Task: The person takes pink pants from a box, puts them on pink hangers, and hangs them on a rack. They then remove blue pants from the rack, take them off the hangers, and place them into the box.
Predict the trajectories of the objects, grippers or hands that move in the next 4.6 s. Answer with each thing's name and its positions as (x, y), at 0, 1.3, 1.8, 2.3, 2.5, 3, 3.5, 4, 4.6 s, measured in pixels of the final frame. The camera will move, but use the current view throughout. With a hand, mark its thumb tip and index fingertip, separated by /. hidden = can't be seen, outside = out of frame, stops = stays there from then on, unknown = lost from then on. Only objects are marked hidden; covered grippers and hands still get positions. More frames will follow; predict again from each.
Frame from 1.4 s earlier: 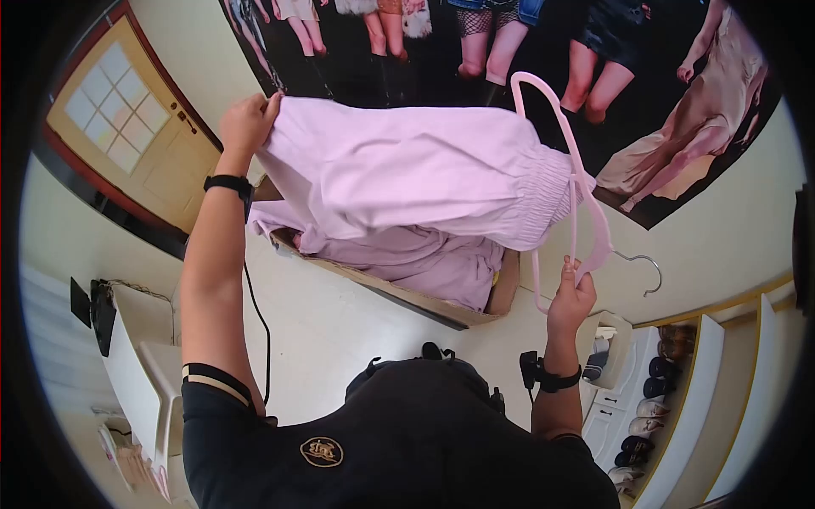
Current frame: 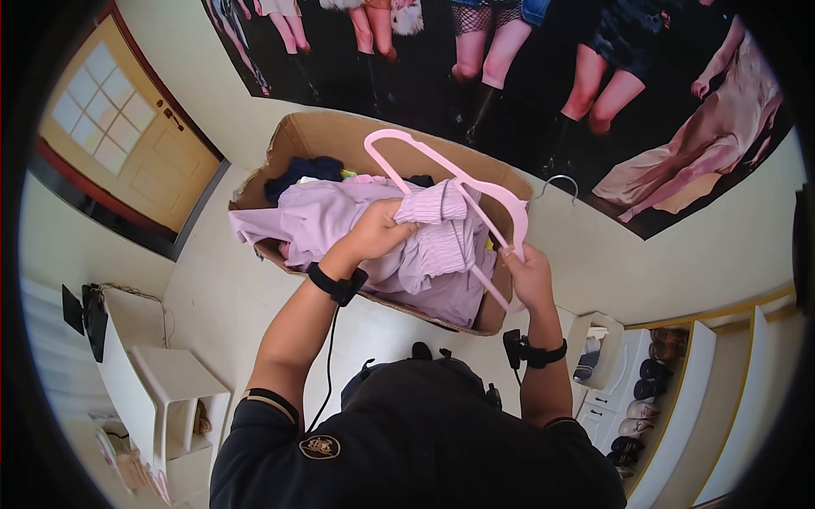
pink pants: (376, 229) (335, 228) (335, 228) (335, 228) (335, 228) hidden hidden hidden hidden
pink hanger: (458, 197) (242, 336) (205, 435) (202, 468) (183, 466) (162, 508) outside outside (159, 493)
left hand: (419, 232)/(430, 216) (241, 369)/(206, 354) (216, 465)/(194, 456) (233, 501)/(219, 498) (209, 496)/(197, 494) (172, 489)/(170, 494) (174, 508)/outside outside outside/(164, 505)
right hand: (506, 247)/(508, 250) (292, 322)/(300, 318) (212, 412)/(220, 407) (204, 441)/(188, 435) (186, 437)/(172, 431) (150, 461)/(137, 455) outside (163, 493)/(154, 488) (160, 484)/(153, 479)

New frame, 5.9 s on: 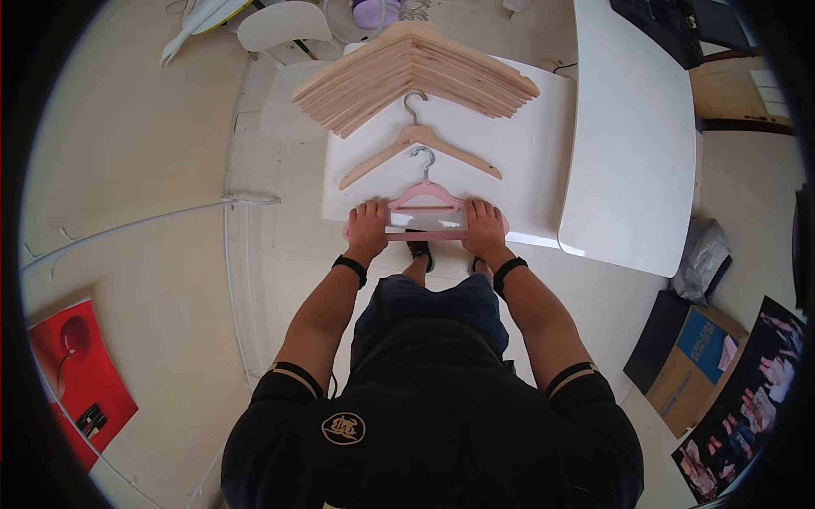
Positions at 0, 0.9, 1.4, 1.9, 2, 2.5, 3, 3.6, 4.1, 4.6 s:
pink hanger: (425, 213) (426, 211) (427, 211) (427, 210) (427, 210) (404, 214) stops
left hand: (381, 231)/(383, 200) (381, 234)/(383, 199) (379, 235)/(382, 204) (379, 235)/(384, 201) (383, 238)/(383, 198) (379, 310)/(345, 293) (426, 375)/(415, 371) (416, 423)/(416, 420) (432, 418)/(441, 411) (364, 474)/(370, 471)
right hand: (466, 233)/(468, 200) (469, 233)/(470, 200) (476, 227)/(472, 203) (475, 231)/(471, 201) (475, 231)/(471, 197) (501, 252)/(499, 206) (486, 256)/(473, 226) (349, 346)/(337, 331) (312, 353)/(310, 343) (273, 407)/(271, 400)

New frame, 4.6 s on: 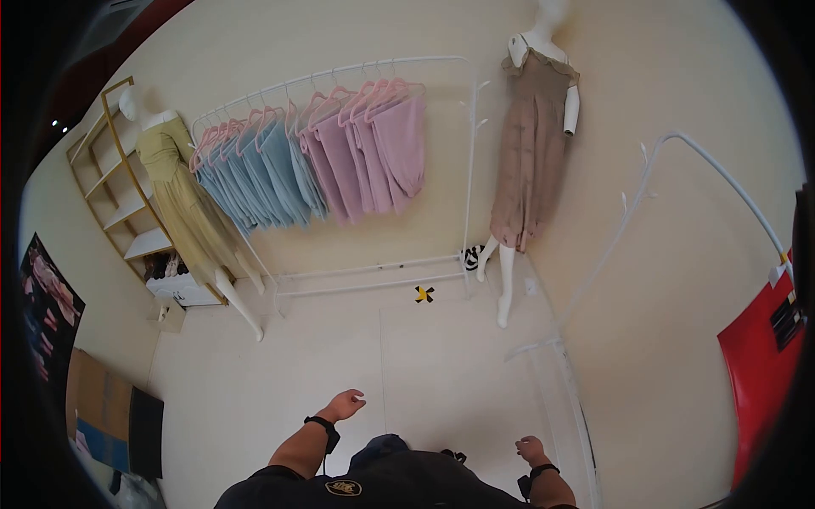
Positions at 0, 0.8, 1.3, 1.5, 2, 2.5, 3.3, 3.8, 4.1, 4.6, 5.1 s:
pink pants: (401, 150) (401, 150) (401, 150) (401, 150) (394, 143) (387, 158) (315, 281) (283, 323) (244, 327) (193, 309) (179, 326)
pink hanger: (392, 95) (392, 95) (392, 95) (392, 95) (391, 97) (376, 108) (281, 237) (238, 295) (198, 290) (164, 279) (134, 290)
left hand: (365, 403)/(361, 397) (345, 321)/(341, 321) (357, 194)/(352, 186) (367, 154)/(359, 138) (363, 121)/(366, 127) (335, 141)/(339, 149) (260, 297)/(269, 308) (230, 351)/(236, 356) (229, 342)/(225, 348) (191, 334)/(184, 343) (179, 338)/(177, 345)
right hand: (515, 443)/(520, 441) (463, 302)/(469, 301) (431, 177)/(435, 167) (426, 130)/(433, 119) (423, 92)/(427, 89) (415, 106)/(414, 96) (305, 210)/(303, 208) (252, 273)/(253, 270) (210, 269)/(217, 264) (178, 259)/(184, 256) (146, 267)/(150, 267)

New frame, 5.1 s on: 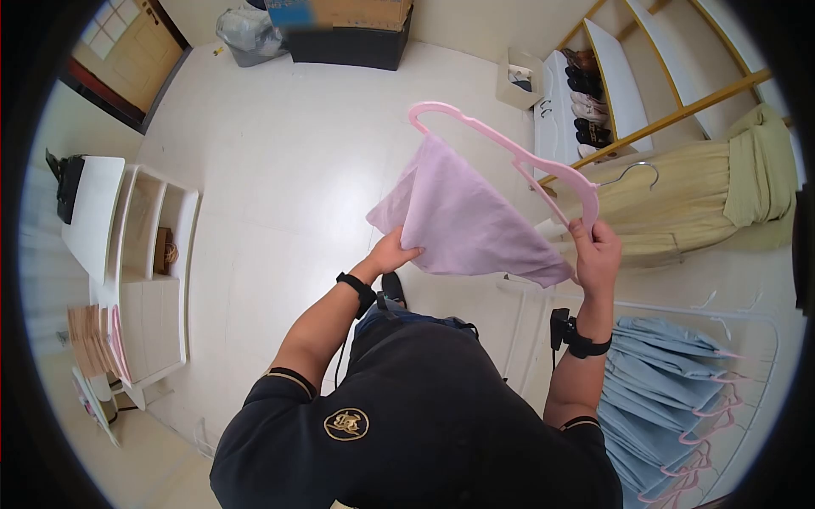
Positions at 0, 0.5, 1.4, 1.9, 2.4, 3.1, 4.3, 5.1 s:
pink pants: (458, 223) (418, 130) outside outside outside outside outside outside
pink hanger: (516, 165) (486, 97) (415, 40) outside outside outside outside outside
left hand: (422, 250)/(417, 227) (391, 117)/(395, 112) outside outside outside outside outside outside
right hand: (574, 222)/(572, 227) (505, 124)/(501, 132) (430, 47)/(433, 54) outside outside outside outside outside

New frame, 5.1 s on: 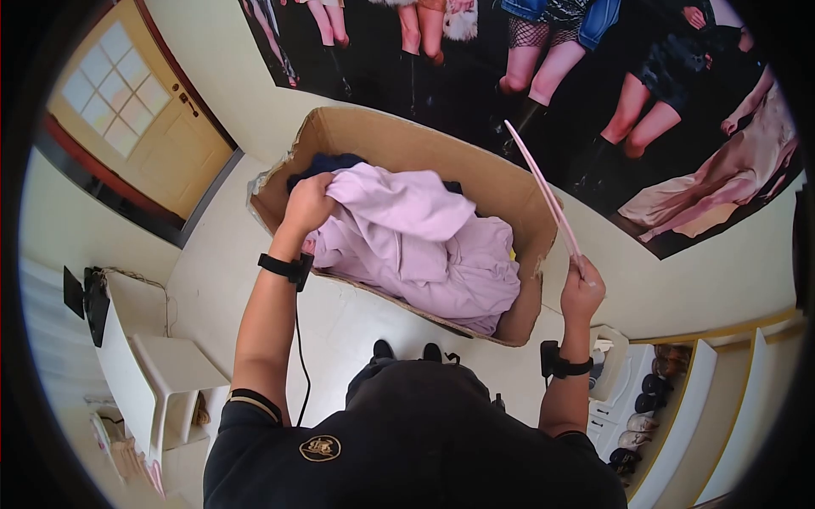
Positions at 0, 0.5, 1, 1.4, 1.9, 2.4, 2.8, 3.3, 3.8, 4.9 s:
pink pants: (395, 214) (378, 219) (378, 219) (378, 219) hidden hidden hidden hidden hidden hidden
pink hanger: (548, 197) (412, 261) (245, 371) (224, 439) (207, 470) (145, 451) (165, 498) (169, 500) (164, 492) (161, 478)
left hand: (334, 192)/(338, 180) (342, 289)/(329, 231) (231, 402)/(209, 389) (238, 478)/(224, 474) (244, 503)/outside (175, 475)/(172, 478) (176, 490)/(172, 491) outside outside (166, 494)/(159, 486)
right hand: (574, 262)/(575, 253) (479, 269)/(496, 273) (281, 359)/(277, 334) (245, 416)/(216, 394) (190, 441)/(166, 422) (173, 483)/(154, 480) (159, 478)/(145, 471) (162, 479)/(153, 477) (157, 479)/(149, 475) (162, 474)/(154, 463)

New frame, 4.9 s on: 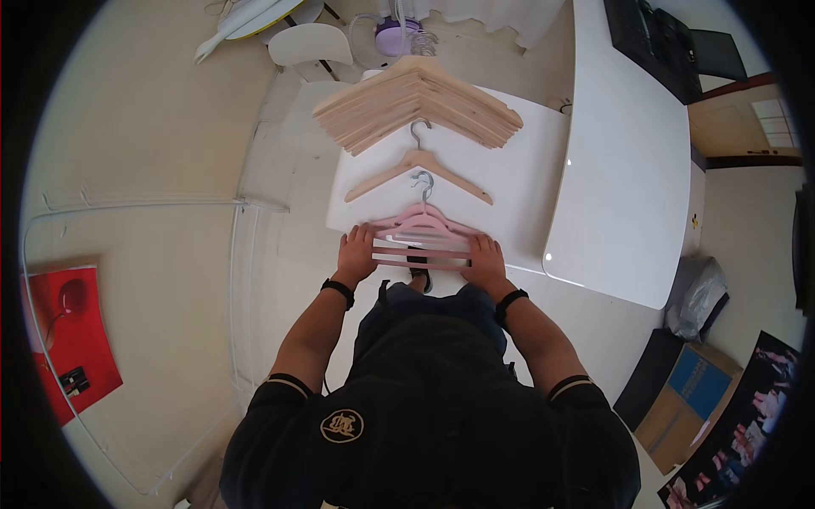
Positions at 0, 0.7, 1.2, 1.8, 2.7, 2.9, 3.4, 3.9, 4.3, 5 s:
pink hanger: (422, 244) (420, 231) (421, 230) (423, 231) (426, 234) (401, 240) (401, 240) (401, 240) hidden hidden
left hand: (371, 259)/(371, 230) (371, 253)/(371, 221) (362, 250)/(370, 221) (363, 246)/(372, 219) (373, 265)/(364, 225) (372, 301)/(349, 271) (410, 389)/(396, 387) (415, 431)/(412, 428) (438, 441)/(440, 438) (383, 494)/(387, 492)
right hand: (463, 267)/(471, 235) (463, 255)/(469, 226) (465, 257)/(470, 224) (479, 255)/(480, 230) (482, 265)/(493, 224) (491, 257)/(503, 221) (473, 262)/(466, 233) (383, 325)/(380, 315) (343, 364)/(344, 357) (305, 427)/(305, 422)

